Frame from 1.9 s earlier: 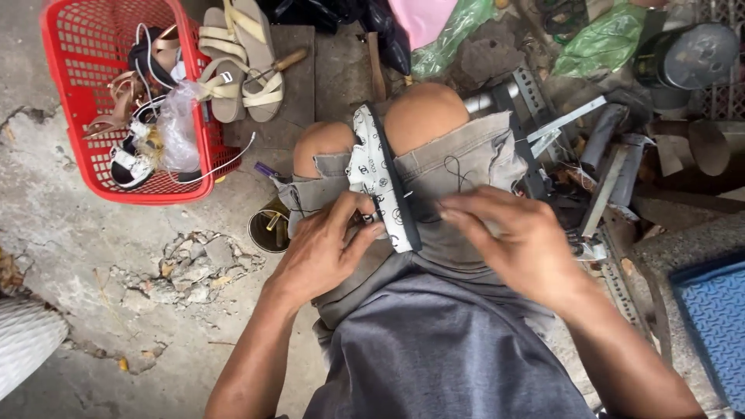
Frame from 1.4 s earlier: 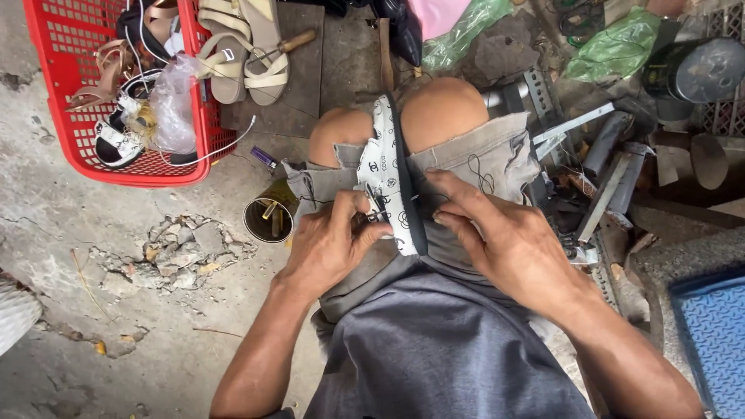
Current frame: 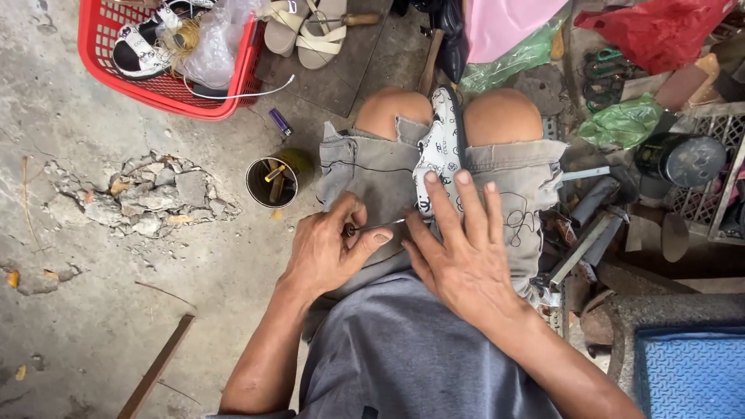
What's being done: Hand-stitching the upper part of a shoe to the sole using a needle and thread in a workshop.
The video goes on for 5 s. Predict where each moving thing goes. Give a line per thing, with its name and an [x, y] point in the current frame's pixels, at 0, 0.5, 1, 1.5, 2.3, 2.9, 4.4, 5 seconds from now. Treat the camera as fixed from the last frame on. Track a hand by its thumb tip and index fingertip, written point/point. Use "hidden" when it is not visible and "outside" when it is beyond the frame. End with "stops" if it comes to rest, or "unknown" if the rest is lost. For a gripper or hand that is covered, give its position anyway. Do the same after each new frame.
white patterned sandal with black sole: [440, 157] [449, 158] [468, 157] [469, 156] [448, 163] [448, 163] [448, 163] [469, 126]
stitching awl with dark collar: [353, 229] [403, 206] [454, 214] [458, 223] [338, 205] [317, 235] [388, 228] [372, 45]
black thread: [518, 221] hidden hidden hidden [375, 188] [383, 223] [485, 230] hidden
left hand: [388, 233]/[356, 228] [415, 202]/[422, 173] [469, 209]/[467, 174] [463, 221]/[473, 199] [368, 191]/[377, 178] [349, 230]/[364, 234] [420, 224]/[432, 213] [361, 42]/[360, 36]
right hand: [403, 238]/[410, 213] [447, 247]/[447, 223] [509, 224]/[512, 205] [512, 223]/[504, 196] [480, 236]/[473, 220] [515, 210]/[511, 174] [518, 264]/[523, 247] [498, 227]/[509, 202]

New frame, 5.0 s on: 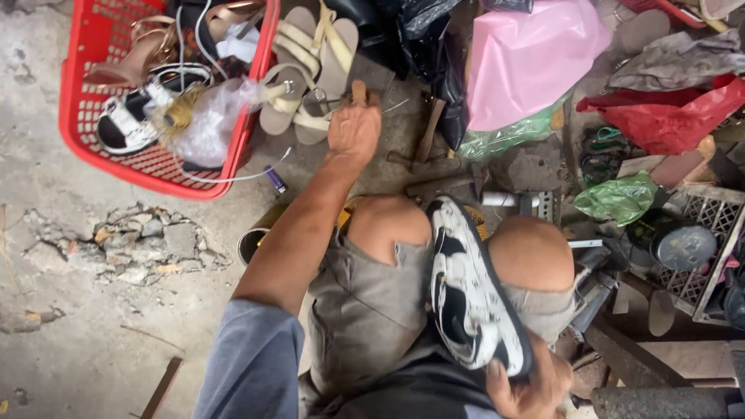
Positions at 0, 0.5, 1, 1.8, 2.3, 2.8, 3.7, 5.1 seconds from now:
white patterned sandal with black sole: [475, 286] [479, 289] [519, 345] [540, 392] [566, 403] [541, 375] [520, 347] [477, 344]
stitching awl with dark collar: [372, 116] [311, 137] hidden hidden [512, 368] [529, 364] [459, 351] [404, 356]
awl with light wooden handle: [359, 93] [307, 178] [264, 251] [301, 276] stops
left hand: [361, 114]/[361, 107] [325, 142]/[318, 125] [272, 259]/[264, 251] outside/[543, 418] [490, 391]/[525, 358] [514, 389]/[539, 352] [451, 358]/[487, 355] [417, 350]/[438, 343]
right hand: [498, 363]/[509, 325] [513, 363]/[531, 327] [612, 362]/[600, 373] [574, 394]/[564, 365] [575, 382]/[569, 391] [570, 364]/[557, 362] [459, 365]/[492, 341] [437, 377]/[474, 343]

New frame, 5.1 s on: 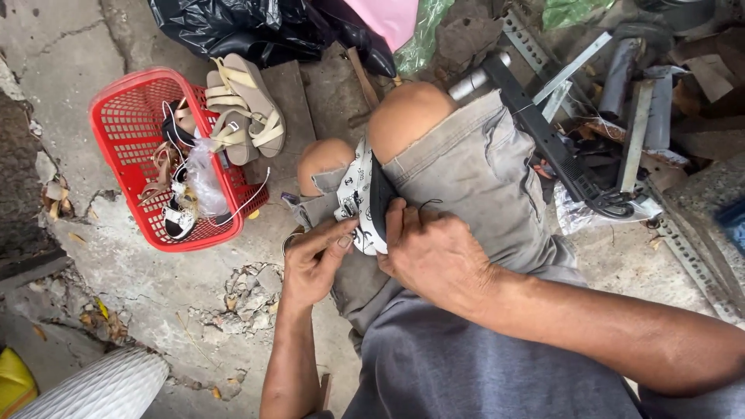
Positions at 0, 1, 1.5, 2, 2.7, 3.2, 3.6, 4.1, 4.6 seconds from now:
white patterned sandal with black sole: [367, 198] [366, 186] [371, 177] [371, 187] [371, 187] [358, 192] [365, 187] stops
stitching awl with dark collar: [332, 244] [342, 230] [355, 209] [342, 227] [334, 226] [326, 234] [350, 221] [356, 226] [363, 223]
black thread: [428, 205] [428, 205] [428, 205] [475, 188] [440, 201] [474, 190] [416, 193] [436, 192] [417, 198]
left hand: [347, 237]/[359, 221] [357, 230]/[363, 209] [362, 211]/[372, 195] [349, 227]/[348, 218] [348, 220]/[349, 217] [340, 227]/[337, 226] [361, 225]/[356, 224] [372, 238]/[364, 216] [375, 228]/[362, 220]
right hand: [392, 254]/[399, 206] [383, 242]/[401, 195] [387, 224]/[409, 184] [554, 100]/[562, 66] [464, 184]/[449, 154] [538, 147]/[532, 136] [415, 210]/[408, 194] [449, 207]/[445, 205] [417, 220]/[397, 183]

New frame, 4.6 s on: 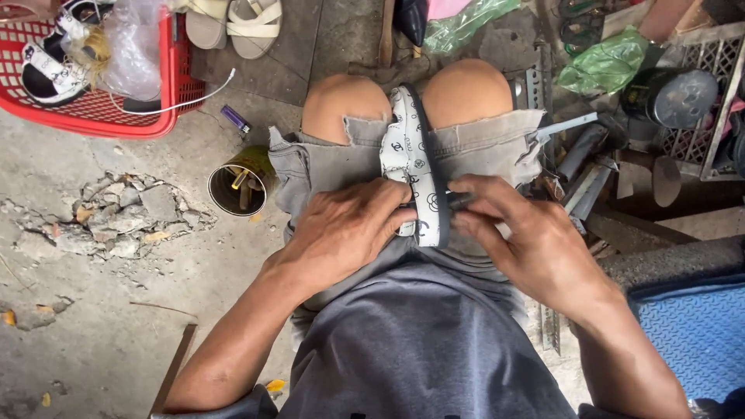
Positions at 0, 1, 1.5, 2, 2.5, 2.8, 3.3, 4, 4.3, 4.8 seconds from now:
white patterned sandal with black sole: [413, 166] [412, 179] [407, 175] [404, 175] [402, 174] [412, 176] [412, 176] [412, 176] [432, 168] [446, 162]
stitching awl with dark collar: [398, 207] [320, 239] [356, 236] [350, 247] [349, 257] [296, 255] [252, 286] [386, 252] [418, 255] [297, 234]
black thread: [448, 198] [362, 224] hidden hidden hidden [312, 307] [237, 312] [343, 237] hidden hidden
left hand: [413, 218]/[397, 203] [359, 238]/[334, 242] [368, 219]/[378, 212] [372, 225]/[375, 209] [379, 256]/[375, 264] [335, 248]/[349, 259] [279, 284]/[304, 279] [401, 252]/[405, 241] [433, 252]/[452, 228] [317, 217]/[325, 199]
right hand: [465, 228]/[458, 181] [551, 295]/[532, 300] [483, 247]/[488, 220] [414, 248]/[414, 240] [415, 274]/[400, 247] [413, 343]/[397, 290] [476, 225]/[475, 172] [593, 305]/[579, 320] [471, 243]/[501, 186] [499, 211]/[509, 213]

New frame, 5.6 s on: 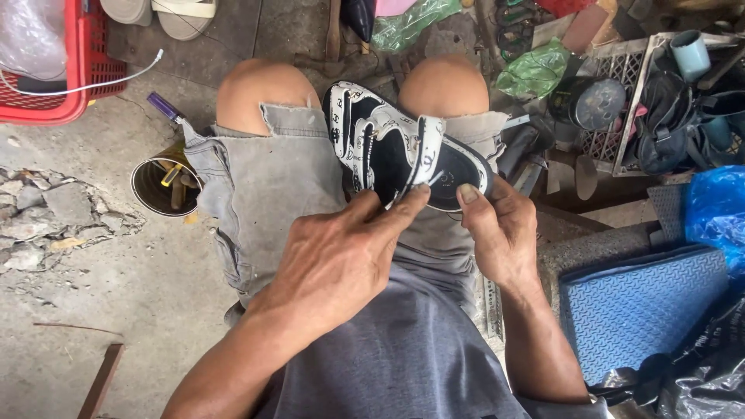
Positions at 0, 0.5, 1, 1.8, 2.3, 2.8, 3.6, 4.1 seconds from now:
white patterned sandal with black sole: [404, 149] [402, 146] [403, 146] [410, 140] [379, 162] [386, 162] [357, 165] [378, 165]
stitching awl with dark collar: [417, 196] [436, 191] [437, 191] [385, 174] [319, 193] [343, 197] [296, 202] [272, 232]
black thread: hidden hidden hidden hidden hidden [475, 188] [453, 181] [435, 233]
left hand: [389, 236]/[422, 186] [410, 232]/[441, 182] [415, 229]/[441, 182] [381, 188]/[408, 171] [332, 197]/[336, 185] [365, 219]/[356, 190] [342, 225]/[294, 181] [312, 234]/[268, 230]
right hand: [465, 189]/[471, 220] [464, 189]/[464, 213] [461, 193]/[464, 205] [405, 197]/[435, 193] [552, 158]/[551, 172] [485, 245]/[460, 239] [425, 221]/[422, 189] [479, 285]/[462, 280]

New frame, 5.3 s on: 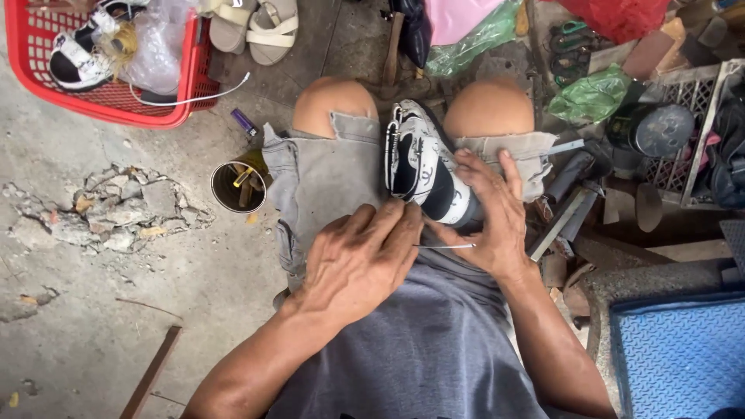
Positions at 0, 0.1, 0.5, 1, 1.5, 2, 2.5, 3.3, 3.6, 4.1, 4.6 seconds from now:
white patterned sandal with black sole: [428, 165] [429, 162] [434, 163] [438, 156] [440, 158] [438, 157] [432, 146] [432, 146] [445, 150] [449, 169] [444, 162]
stitching awl with dark collar: [413, 246] [417, 240] [401, 213] [395, 202] [425, 222] [438, 212] [290, 220] [399, 194] [415, 195] [373, 222] [470, 191]
black thread: hidden hidden hidden hidden hidden hidden [368, 194] [443, 165] [400, 157] [339, 147] hidden
left hand: [409, 232]/[418, 217] [409, 226]/[420, 205] [430, 190]/[417, 170] [445, 208]/[435, 206] [431, 218]/[443, 209] [431, 209]/[439, 200] [333, 222]/[340, 214] [408, 196]/[417, 192] [427, 192]/[443, 190] [379, 237]/[393, 188] [446, 228]/[471, 186]
right hand: [422, 217]/[456, 171] [422, 216]/[459, 170] [423, 217]/[456, 172] [428, 213]/[461, 171] [430, 216]/[468, 172] [433, 214]/[471, 170] [459, 213]/[487, 152] [516, 209]/[516, 179] [455, 213]/[492, 217] [506, 196]/[508, 207] [507, 188]/[512, 210]

